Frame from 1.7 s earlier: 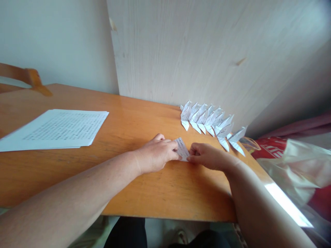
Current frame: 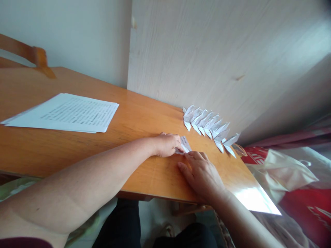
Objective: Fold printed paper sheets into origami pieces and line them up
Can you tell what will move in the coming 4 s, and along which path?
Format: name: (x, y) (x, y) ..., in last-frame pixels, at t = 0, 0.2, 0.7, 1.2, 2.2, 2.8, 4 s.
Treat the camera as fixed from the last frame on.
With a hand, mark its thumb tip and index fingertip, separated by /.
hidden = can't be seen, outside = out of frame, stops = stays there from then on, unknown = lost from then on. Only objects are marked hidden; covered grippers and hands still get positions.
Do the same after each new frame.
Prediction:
left hand: (176, 149)/(186, 154) (175, 149)/(186, 153) (175, 149)/(186, 153) (175, 149)/(185, 153) (170, 149)/(182, 150) (171, 150)/(182, 150) (175, 153)/(181, 144)
right hand: (181, 164)/(182, 158) (179, 164)/(182, 159) (177, 164)/(178, 162) (175, 163)/(175, 157) (170, 163)/(171, 156) (182, 156)/(176, 155) (180, 155)/(182, 153)

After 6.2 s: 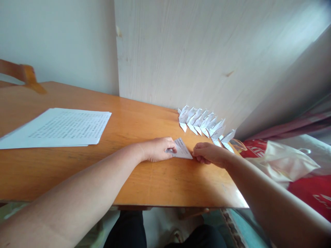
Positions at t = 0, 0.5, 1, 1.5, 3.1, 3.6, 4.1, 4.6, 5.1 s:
partly folded printed paper: (180, 150) (179, 148) (176, 154) (176, 156) (172, 153) (172, 154) (175, 153) (177, 152) (178, 155)
left hand: (171, 156)/(177, 155) (166, 147)/(173, 153) (173, 154)/(171, 154) (172, 154)/(173, 157) unknown
right hand: (195, 156)/(196, 157) (184, 142)/(185, 136) (184, 159)/(182, 146) (191, 164)/(185, 158) (179, 153)/(184, 156) (179, 154)/(183, 155) (182, 150)/(182, 150) (186, 149)/(177, 146) (189, 149)/(184, 145)

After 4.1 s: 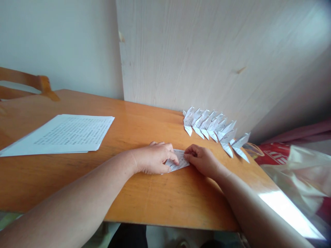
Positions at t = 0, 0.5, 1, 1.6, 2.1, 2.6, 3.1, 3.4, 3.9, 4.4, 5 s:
partly folded printed paper: (178, 160) (180, 159) (181, 163) (181, 164) (185, 199) (182, 211) (181, 207) (180, 200) (179, 195) stops
left hand: (170, 169)/(179, 167) (171, 169)/(178, 167) (165, 158)/(178, 161) (171, 160)/(176, 166) (185, 213)/(187, 197) (172, 232)/(181, 221) (175, 231)/(174, 225) (176, 223)/(171, 222) (172, 206)/(166, 211) (170, 204)/(166, 210) (168, 201)/(171, 201)
right hand: (186, 156)/(186, 157) (190, 156)/(181, 152) (194, 156)/(188, 151) (192, 162)/(180, 159) (200, 215)/(190, 199) (193, 243)/(188, 221) (192, 236)/(192, 232) (193, 221)/(193, 224) (189, 202)/(190, 206) (187, 200)/(193, 204) (188, 201)/(191, 203)

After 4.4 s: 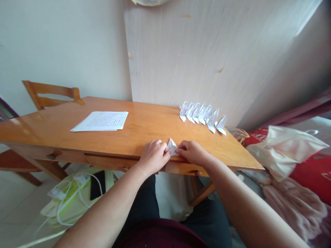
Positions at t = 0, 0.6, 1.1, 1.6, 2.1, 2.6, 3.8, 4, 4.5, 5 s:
left hand: (167, 151)/(165, 154) (166, 150)/(168, 152) (168, 154)/(175, 153) (170, 159)/(175, 156) (177, 160)/(175, 159) (177, 161)/(175, 159) (171, 163)/(173, 157) (172, 163)/(172, 157) (170, 163)/(172, 157) (162, 161)/(167, 154)
right hand: (178, 151)/(181, 154) (178, 152)/(181, 153) (178, 152)/(180, 154) (179, 152)/(181, 154) (178, 152)/(181, 152) (183, 151)/(185, 152) (174, 165)/(176, 155) (173, 166)/(175, 157) (175, 164)/(174, 160) (177, 168)/(172, 159)

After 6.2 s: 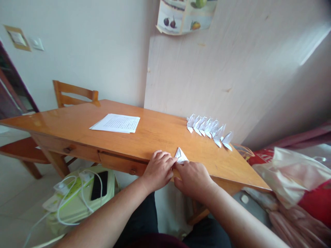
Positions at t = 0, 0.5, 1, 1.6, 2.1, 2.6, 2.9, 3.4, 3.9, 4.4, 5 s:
partly folded printed paper: (180, 156) (181, 157) (182, 157) (189, 155) (189, 162) (192, 165) (191, 164) (192, 161) (190, 159) (190, 156) (187, 154)
left hand: (172, 169)/(178, 161) (176, 170)/(180, 162) (177, 170)/(180, 159) (185, 168)/(185, 153) (182, 155)/(183, 151) (186, 154)/(188, 157) (185, 154)/(185, 161) (187, 155)/(188, 159) (183, 160)/(190, 157) (180, 161)/(189, 157) (181, 158)/(183, 148)
right hand: (179, 175)/(177, 168) (191, 167)/(186, 161) (187, 161)/(183, 153) (192, 157)/(194, 158) (199, 156)/(200, 152) (197, 158)/(194, 163) (196, 159)/(195, 165) (199, 159)/(195, 164) (203, 158)/(199, 156) (196, 161)/(197, 156) (191, 162)/(193, 156)

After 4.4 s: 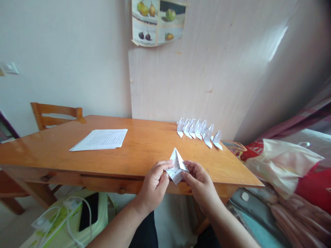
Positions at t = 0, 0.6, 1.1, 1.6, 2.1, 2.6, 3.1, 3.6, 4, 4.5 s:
partly folded printed paper: (176, 166) (174, 164) (171, 158) (173, 154) (173, 156) (177, 153) (178, 151) (176, 154) stops
left hand: (167, 174)/(175, 167) (169, 170)/(170, 157) (169, 155)/(172, 150) (171, 150)/(174, 146) (172, 151)/(175, 145) (174, 146)/(175, 146) (175, 143)/(169, 151) (169, 152)/(173, 149) (169, 152)/(175, 152) (170, 152)/(173, 155)
right hand: (182, 171)/(184, 164) (179, 171)/(182, 165) (186, 161)/(186, 160) (184, 153)/(184, 151) (172, 151)/(173, 148) (178, 147)/(173, 146) (182, 146)/(181, 145) (185, 149)/(182, 149) (185, 150)/(176, 149) (187, 153)/(177, 152)

